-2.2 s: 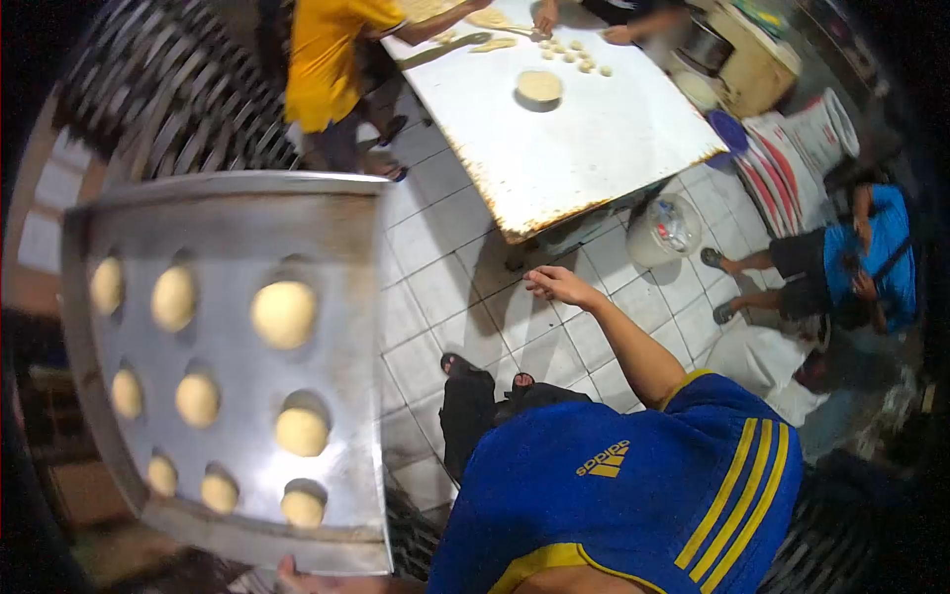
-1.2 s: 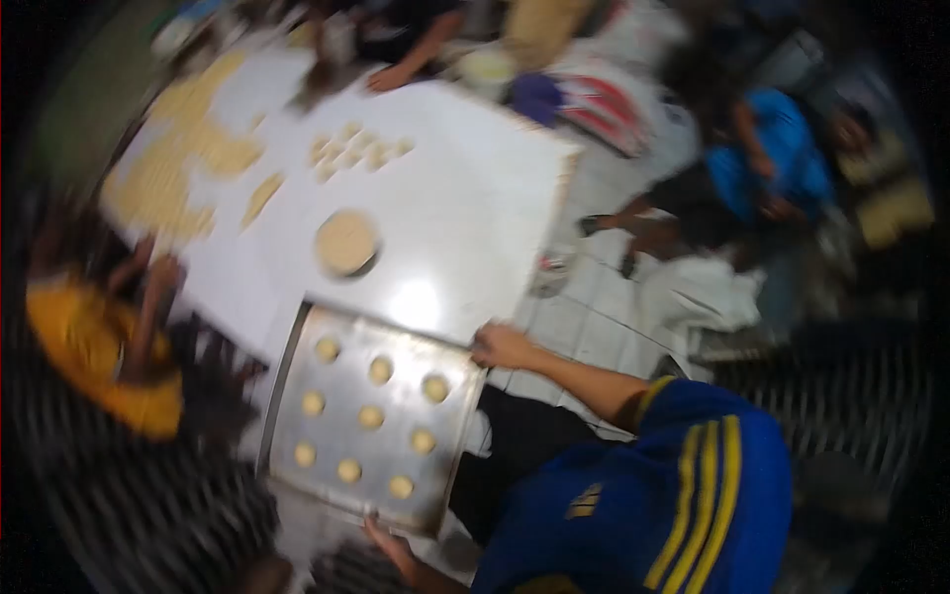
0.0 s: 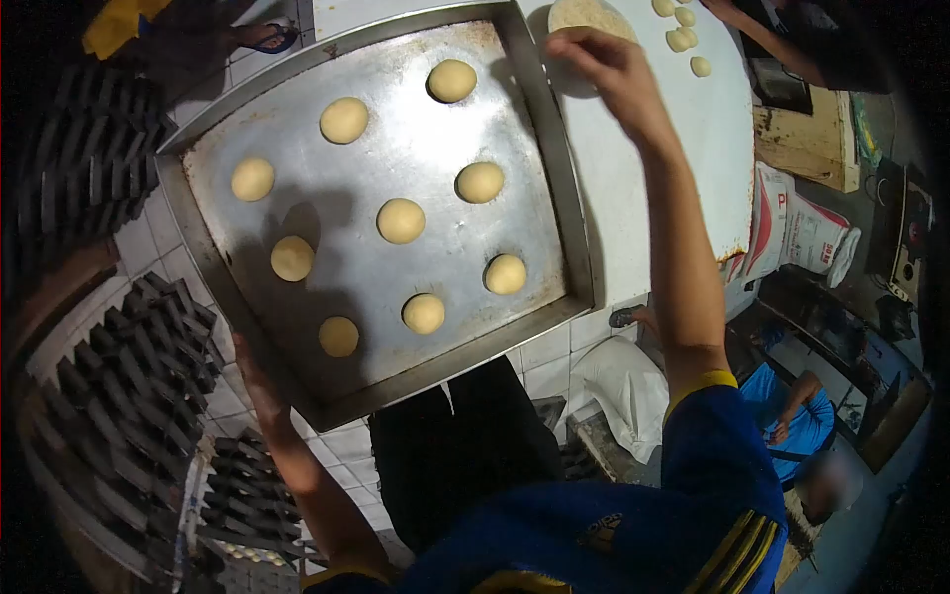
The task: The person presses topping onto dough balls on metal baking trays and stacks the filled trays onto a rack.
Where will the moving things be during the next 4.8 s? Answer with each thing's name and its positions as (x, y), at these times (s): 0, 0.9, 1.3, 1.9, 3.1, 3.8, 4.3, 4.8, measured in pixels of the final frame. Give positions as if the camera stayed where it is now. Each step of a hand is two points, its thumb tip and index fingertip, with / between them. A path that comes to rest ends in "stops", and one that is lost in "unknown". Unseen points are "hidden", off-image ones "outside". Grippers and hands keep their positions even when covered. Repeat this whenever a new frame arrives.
shiny metal baking tray with nine dough balls: (398, 221) (397, 218) (397, 216) (398, 217) (395, 215) (389, 220) (352, 243) (348, 249)
right hand: (558, 48)/(549, 49) (593, 36)/(613, 23) (591, 35)/(597, 31) (455, 74)/(453, 66) (588, 31)/(601, 3) (589, 32)/(586, 31) (285, 274)/(274, 269) (309, 315)/(271, 274)

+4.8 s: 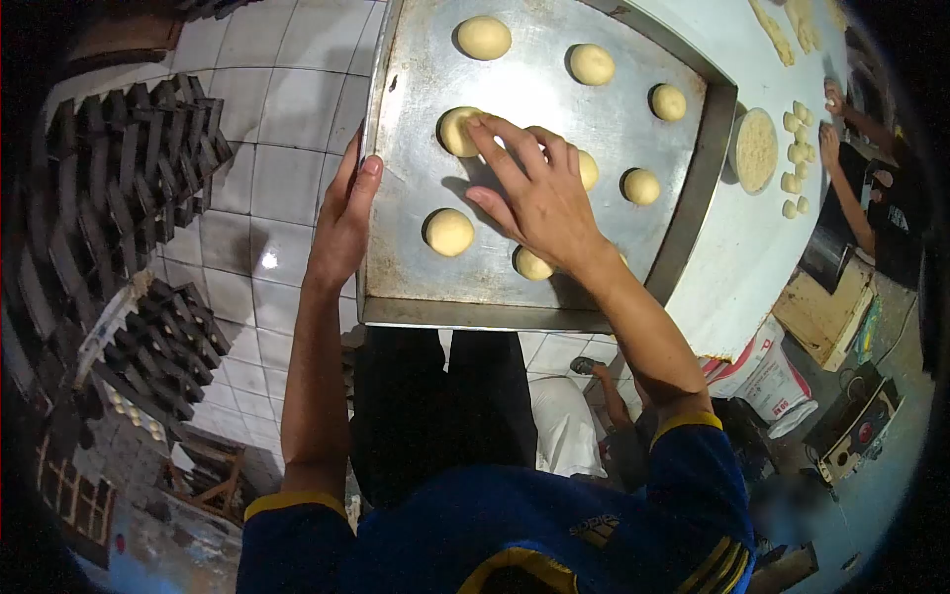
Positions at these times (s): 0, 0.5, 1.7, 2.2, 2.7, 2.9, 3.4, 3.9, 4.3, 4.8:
right hand: (474, 192)/(478, 126) (758, 135)/(771, 125) (609, 188)/(610, 172) (566, 223)/(587, 171) (707, 173)/(727, 152) (769, 139)/(777, 132) (762, 139)/(766, 140) (672, 205)/(679, 197) (656, 216)/(663, 193) (704, 207)/(718, 181)

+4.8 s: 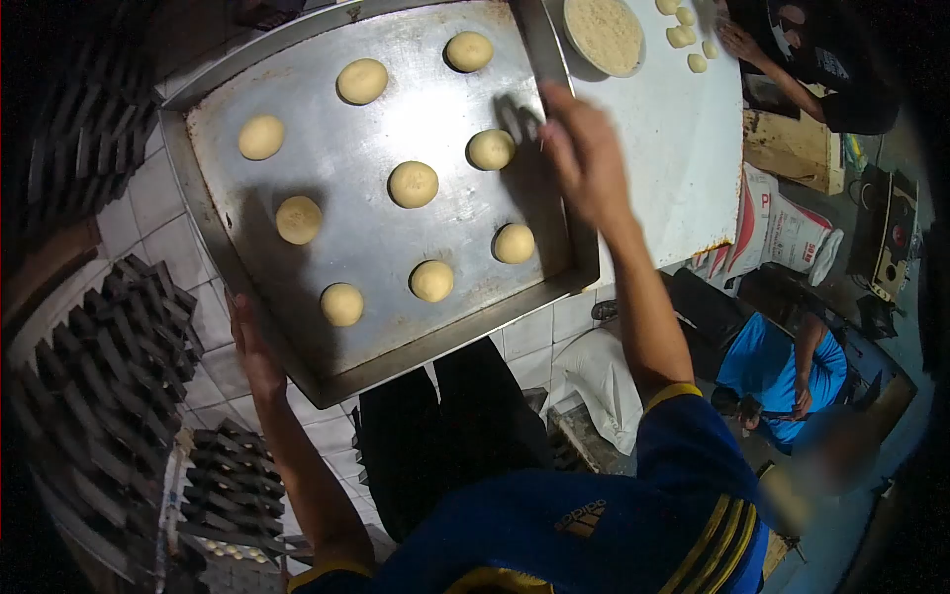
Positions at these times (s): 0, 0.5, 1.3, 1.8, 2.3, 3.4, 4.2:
shiny metal baking tray with nine dough balls: (402, 184) (403, 185) (370, 194) (376, 191) (403, 184) (359, 208) (365, 207)
left hand: (236, 303)/(233, 288) (243, 311)/(233, 295) (237, 294)/(240, 267) (238, 294)/(242, 268) (243, 296)/(242, 280) (235, 288)/(234, 262) (236, 287)/(235, 263)
right hand: (551, 131)/(549, 95) (605, 28)/(613, 22) (255, 143)/(255, 133) (260, 202)/(232, 148) (597, 7)/(608, 5) (343, 321)/(323, 317) (373, 351)/(324, 319)

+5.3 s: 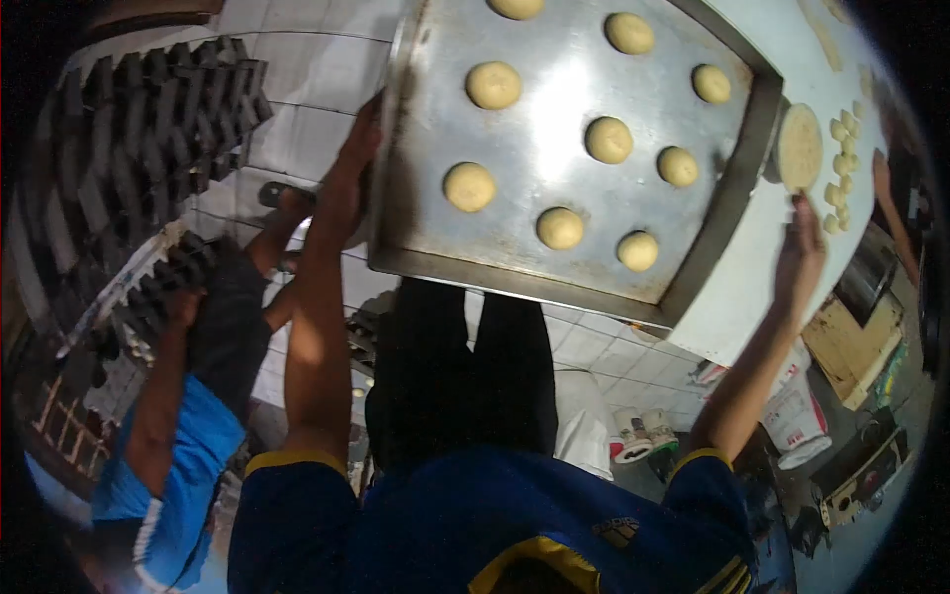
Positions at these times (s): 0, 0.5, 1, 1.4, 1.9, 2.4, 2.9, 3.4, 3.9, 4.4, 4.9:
shiny metal baking tray with nine dough balls: (588, 134) (585, 125) (588, 127) (587, 123) (585, 121) (582, 118) (578, 120) (581, 121) (578, 116) (536, 177) (161, 330)
left hand: (369, 125)/(386, 96) (391, 132)/(377, 99) (399, 139)/(381, 98) (398, 135)/(382, 98) (400, 135)/(386, 104) (394, 134)/(379, 106) (404, 135)/(385, 108) (404, 136)/(385, 104) (398, 218)/(395, 190) (348, 348)/(330, 304) (222, 498)/(191, 465)
right hand: (806, 204)/(798, 191) (576, 265)/(565, 243) (569, 287)/(555, 239) (593, 272)/(580, 216) (799, 141)/(805, 136) (820, 166)/(816, 155) (653, 269)/(656, 257) (623, 322)/(665, 256) (725, 332)/(729, 302) (671, 357)/(667, 320) (486, 464)/(460, 389)

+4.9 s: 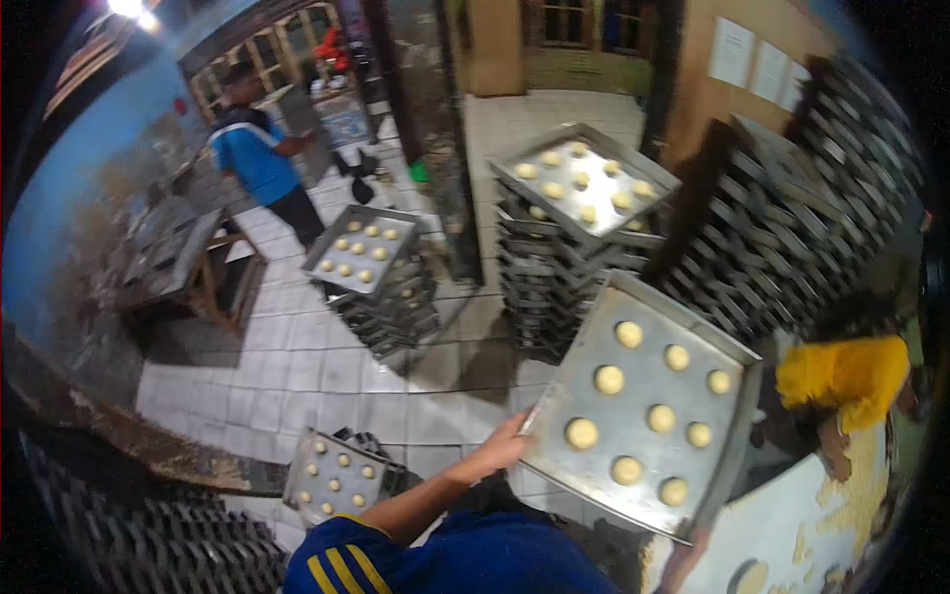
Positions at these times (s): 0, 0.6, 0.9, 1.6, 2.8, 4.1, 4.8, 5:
shiny metal baking tray with nine dough balls: (653, 413) (681, 276) (656, 181) (591, 168) (599, 161) stops
dull gray baking tray with nine dough balls: (361, 249) (361, 249) (361, 249) (361, 249) (360, 247) (697, 443) (709, 519) (702, 521)
left hand: (534, 443)/(541, 410) (529, 317)/(530, 255) (539, 209)/(526, 170) (518, 183)/(514, 166) (365, 293)/(367, 295) (537, 422)/(563, 412) (653, 480)/(662, 475) (653, 490)/(657, 482)
right hand: (703, 533)/(699, 520) (777, 418)/(792, 401) (787, 281)/(783, 274) (672, 194)/(669, 193) (552, 324)/(553, 341) (688, 586)/(686, 576) outside outside

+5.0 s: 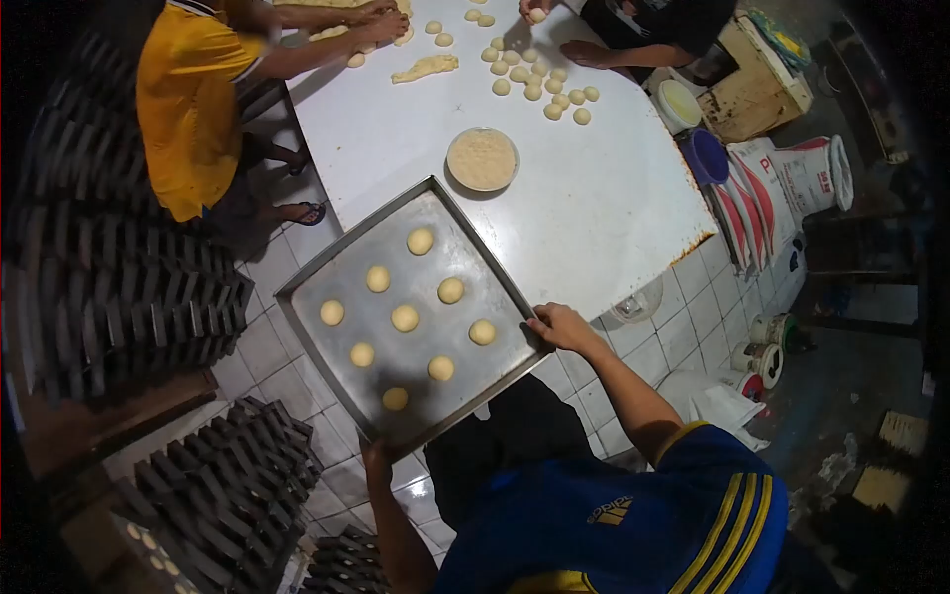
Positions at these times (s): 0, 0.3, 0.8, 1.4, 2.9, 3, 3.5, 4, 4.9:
left hand: (384, 436)/(374, 416) (354, 413)/(360, 403) (349, 403)/(360, 395) stops
right hand: (531, 320)/(530, 304) (498, 171)/(499, 163) (478, 157)/(480, 152) (420, 223)/(420, 218) (462, 165)/(464, 163) (437, 197)/(436, 197) (383, 270)/(379, 264) (388, 287)/(372, 265) (437, 210)/(440, 205)

